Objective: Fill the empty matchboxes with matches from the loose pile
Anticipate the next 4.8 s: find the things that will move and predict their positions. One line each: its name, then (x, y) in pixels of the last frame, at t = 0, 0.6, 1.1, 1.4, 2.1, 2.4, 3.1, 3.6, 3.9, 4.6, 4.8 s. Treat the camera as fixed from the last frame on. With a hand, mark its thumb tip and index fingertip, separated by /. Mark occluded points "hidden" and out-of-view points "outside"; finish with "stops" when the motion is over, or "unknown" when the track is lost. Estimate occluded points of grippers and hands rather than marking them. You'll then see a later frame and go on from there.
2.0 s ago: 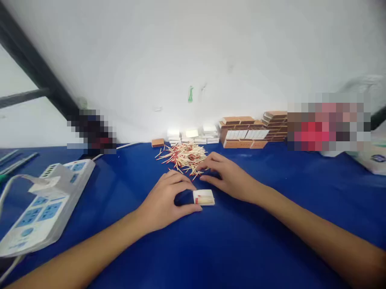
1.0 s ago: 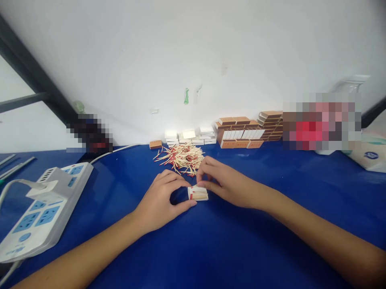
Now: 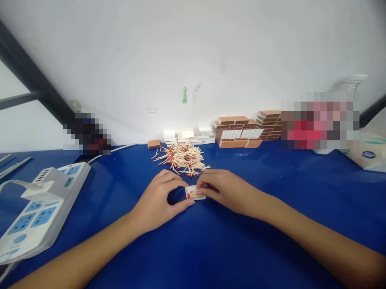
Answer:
right hand: (199, 190)/(202, 194) (201, 189)/(199, 192) (201, 190)/(200, 193) (201, 188)/(200, 189) (196, 196)/(200, 197) (197, 194)/(199, 196) (197, 193)/(204, 198) (197, 194)/(203, 199) (197, 189)/(204, 195) (212, 168)/(215, 172) (215, 164)/(215, 163)

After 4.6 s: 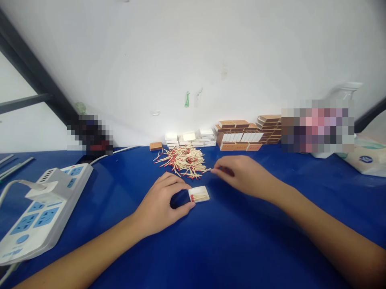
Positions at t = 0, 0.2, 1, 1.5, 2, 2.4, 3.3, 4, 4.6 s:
red-tipped match: hidden hidden (199, 182) (196, 190) hidden hidden hidden hidden hidden
small bunch of matches: hidden hidden hidden hidden hidden (194, 171) (201, 180) (210, 179) (209, 178)
left hand: (194, 202)/(195, 191) (195, 204)/(196, 192) (192, 198)/(193, 188) (192, 200)/(195, 188) (186, 192)/(193, 189) (197, 206)/(196, 190) stops
right hand: (214, 170)/(217, 174) (217, 166)/(217, 165) (206, 179)/(208, 184) (203, 187)/(204, 191) (201, 186)/(206, 191) (205, 174)/(189, 173) (205, 179)/(206, 181) (219, 168)/(218, 170) (213, 172)/(215, 176)

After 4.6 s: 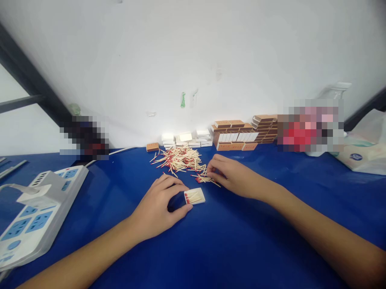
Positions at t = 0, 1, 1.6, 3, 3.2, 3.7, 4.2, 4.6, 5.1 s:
small bunch of matches: (206, 178) (203, 176) (202, 178) (205, 175) (205, 174) (193, 192) stops
left hand: (191, 204)/(193, 193) (191, 205)/(193, 192) (191, 205)/(193, 192) (190, 202)/(192, 191) (189, 201)/(191, 190) (190, 200)/(191, 190) (187, 200)/(187, 184) (181, 196)/(183, 199) (184, 190)/(186, 193)
right hand: (209, 172)/(211, 176) (203, 178)/(205, 179) (204, 178)/(208, 181) (208, 172)/(210, 176) (205, 172)/(207, 176) (197, 189)/(200, 192) (204, 192)/(207, 191) (204, 191)/(207, 196) (202, 190)/(200, 190)

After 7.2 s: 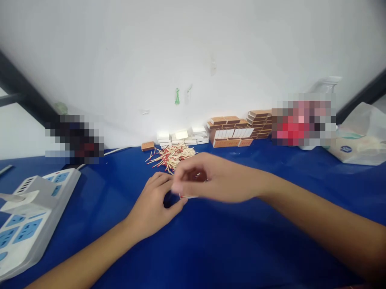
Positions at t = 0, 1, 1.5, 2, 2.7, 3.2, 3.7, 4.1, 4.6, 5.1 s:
small bunch of matches: hidden hidden (214, 179) (211, 179) (207, 176) (207, 176) (211, 177) (212, 176) (210, 179) (207, 173)
right hand: (180, 183)/(186, 189) (200, 185)/(204, 188) (216, 171)/(220, 172) (217, 182)/(223, 181) (212, 176)/(217, 179) (212, 173)/(217, 176) (213, 165)/(210, 166) (214, 171)/(219, 174) (213, 179)/(218, 180) (212, 170)/(216, 175)

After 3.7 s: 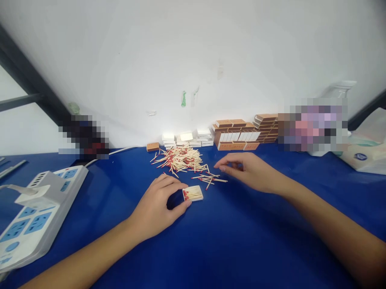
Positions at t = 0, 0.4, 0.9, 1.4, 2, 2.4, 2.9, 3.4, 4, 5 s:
white matchbox tray: (192, 193) (192, 194) (193, 194) (194, 194) (197, 198) stops
small bunch of matches: (216, 179) (217, 179) (215, 181) (212, 175) (197, 198) hidden hidden hidden hidden hidden
few red-tipped matches: hidden hidden (207, 184) (207, 184) (207, 184) (207, 184) (205, 184) (205, 185) (206, 185) (198, 198)
left hand: (190, 201)/(191, 189) (190, 201)/(192, 190) (190, 201)/(192, 190) (190, 201)/(193, 190) (194, 206)/(196, 194) stops
right hand: (218, 167)/(215, 168) (219, 174)/(224, 177) (218, 181)/(223, 183) (217, 173)/(222, 177) (203, 192)/(204, 194) (213, 187)/(212, 185) (211, 186)/(215, 188) (209, 185)/(214, 189) (212, 182)/(214, 185) (208, 195)/(212, 199)

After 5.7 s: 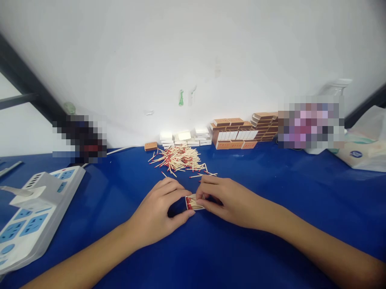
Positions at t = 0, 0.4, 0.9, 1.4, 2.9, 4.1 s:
right hand: (198, 202)/(200, 206) (197, 203)/(198, 207) (198, 200)/(200, 203) (200, 198)/(200, 201) (205, 195)/(203, 202) (208, 182)/(206, 183)

